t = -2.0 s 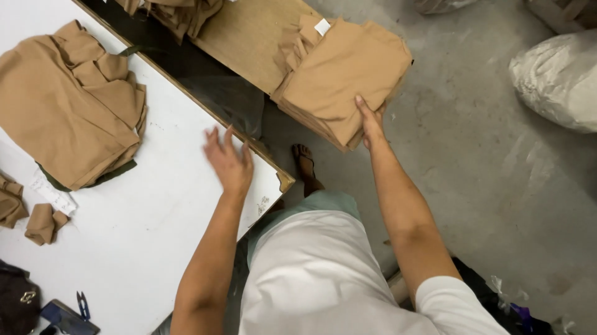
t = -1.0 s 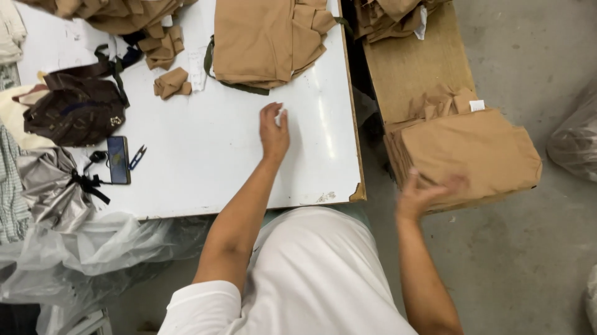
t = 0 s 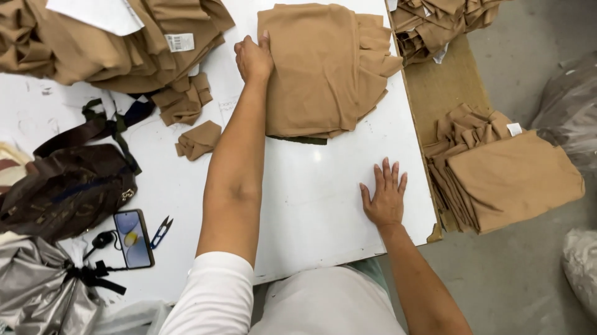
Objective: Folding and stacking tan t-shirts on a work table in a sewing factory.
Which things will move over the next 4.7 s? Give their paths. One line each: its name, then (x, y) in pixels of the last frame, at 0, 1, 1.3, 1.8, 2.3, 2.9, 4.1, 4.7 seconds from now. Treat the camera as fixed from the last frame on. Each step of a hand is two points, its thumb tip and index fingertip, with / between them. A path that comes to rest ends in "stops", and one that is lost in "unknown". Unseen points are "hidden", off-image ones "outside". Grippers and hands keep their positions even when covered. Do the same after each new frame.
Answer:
tan t-shirt: (322, 70) (330, 116) (323, 235) (327, 206) (322, 202) (308, 200) (303, 207) (292, 216)
folded tan fabric cuff pieces: hidden hidden hidden hidden hidden (331, 222) (331, 222) (321, 212)
left hand: (263, 30)/(255, 43) (320, 120)/(322, 93) (312, 239)/(320, 234) (317, 303)/(322, 281) (342, 238)/(339, 229) (231, 284)/(208, 290) (199, 258)/(182, 263) (322, 212)/(305, 204)
right hand: (362, 184)/(376, 164) (372, 187)/(376, 173) (389, 200)/(339, 203) (388, 201)/(352, 198) (410, 215)/(370, 204) (389, 203)/(402, 190) (422, 158)/(422, 160) (352, 219)/(350, 208)

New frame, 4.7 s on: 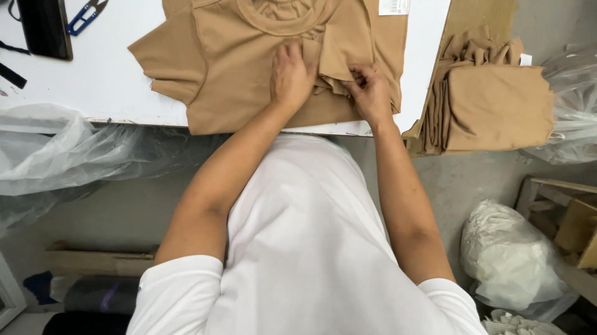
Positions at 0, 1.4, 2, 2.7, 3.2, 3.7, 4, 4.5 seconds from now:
tan t-shirt: (275, 65) (303, 77) (304, 74) (280, 61) (287, 62) stops
folded tan fabric cuff pieces: (314, 61) (290, 60) (303, 74) (282, 68) stops
left hand: (316, 62)/(300, 42) (264, 71)/(262, 67) (254, 69)/(255, 68) (364, 64)/(355, 73) (349, 67)/(344, 59) (357, 45)/(356, 46) (333, 22)/(339, 25) (352, 43)/(348, 40)
right hand: (345, 80)/(348, 67) (417, 63)/(424, 67) (431, 56)/(427, 53) (351, 86)/(372, 82) (398, 64)/(386, 53) (399, 44)/(384, 39) (398, 47)/(363, 44) (398, 55)/(372, 46)

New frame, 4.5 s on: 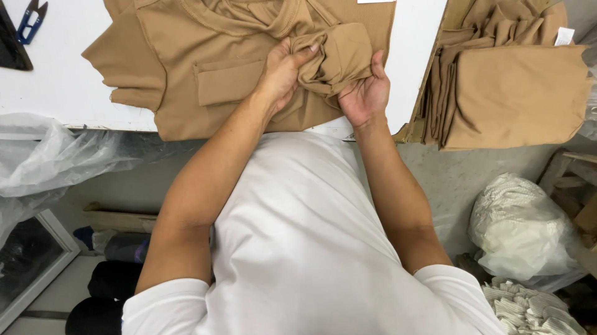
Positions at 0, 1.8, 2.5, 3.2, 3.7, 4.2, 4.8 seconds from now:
left hand: (319, 45)/(316, 39) outside outside outside unknown
right hand: (380, 52)/(351, 39) (372, 86)/(386, 68) (309, 125)/(318, 113) (241, 108)/(249, 98) (250, 109)/(257, 103) (256, 103)/(259, 97) (293, 152)/(296, 146)

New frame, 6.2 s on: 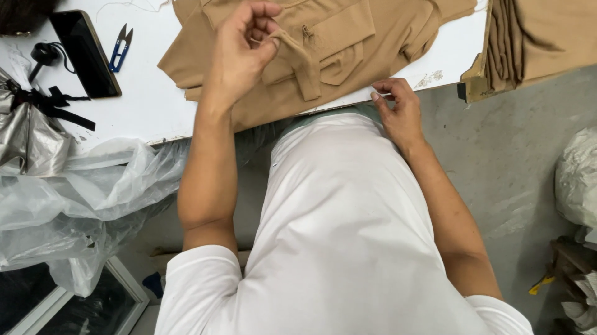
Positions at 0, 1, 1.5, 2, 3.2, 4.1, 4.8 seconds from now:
tan t-shirt: (312, 45) (312, 45) (312, 45) (312, 45) (317, 31) (267, 33) (323, 56)
narrow tan fabric strip: (297, 58) (309, 64) (312, 59) (319, 59) hidden hidden hidden
left hand: (275, 41)/(279, 12) (313, 94)/(299, 92) (312, 95)/(296, 90) (307, 92)/(299, 100) (335, 41)/(329, 6) (181, 86)/(174, 78) (305, 54)/(279, 15)
right hand: (375, 94)/(374, 87) (304, 44)/(304, 24) (319, 20)/(319, 22) unknown

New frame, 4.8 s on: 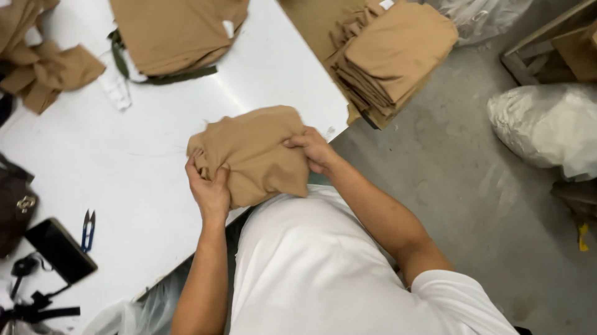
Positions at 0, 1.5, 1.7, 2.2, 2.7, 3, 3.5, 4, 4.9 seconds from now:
tan t-shirt: (252, 155) (402, 48) stops
tan t-shirt: (177, 33) (177, 33) outside outside (263, 137) (233, 119) (233, 143) (234, 138) (216, 147)
left hand: (227, 164)/(198, 150) (123, 0)/(110, 1) outside outside (206, 104)/(197, 106) (241, 212)/(245, 207) (296, 156)/(269, 139) (265, 137)/(261, 131) (187, 224)/(185, 230)
right hand: (284, 143)/(281, 131) (265, 78)/(264, 58) (261, 76)/(260, 56) (264, 80)/(261, 59) (266, 106)/(264, 127) (252, 116)/(254, 110) (278, 127)/(279, 106) (289, 124)/(285, 112) (269, 86)/(265, 61)

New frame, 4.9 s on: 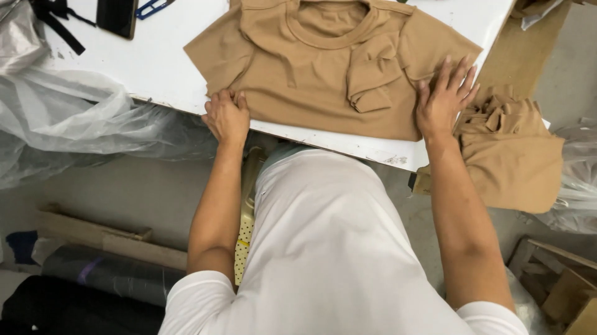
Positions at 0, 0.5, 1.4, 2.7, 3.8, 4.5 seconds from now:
folded tan fabric cuff pieces: (373, 74) (373, 74) (373, 74) (341, 114) (298, 81) (298, 81)
left hand: (242, 96)/(234, 97) (197, 63)/(194, 64) (333, 82)/(324, 74) (315, 113)/(302, 98) (333, 90)/(334, 88) (399, 78)/(395, 79)
right hand: (421, 80)/(444, 59) (461, 82)/(465, 85) (396, 88)/(412, 77) (388, 106)/(391, 109) (355, 98)/(370, 89) (409, 85)/(409, 85)

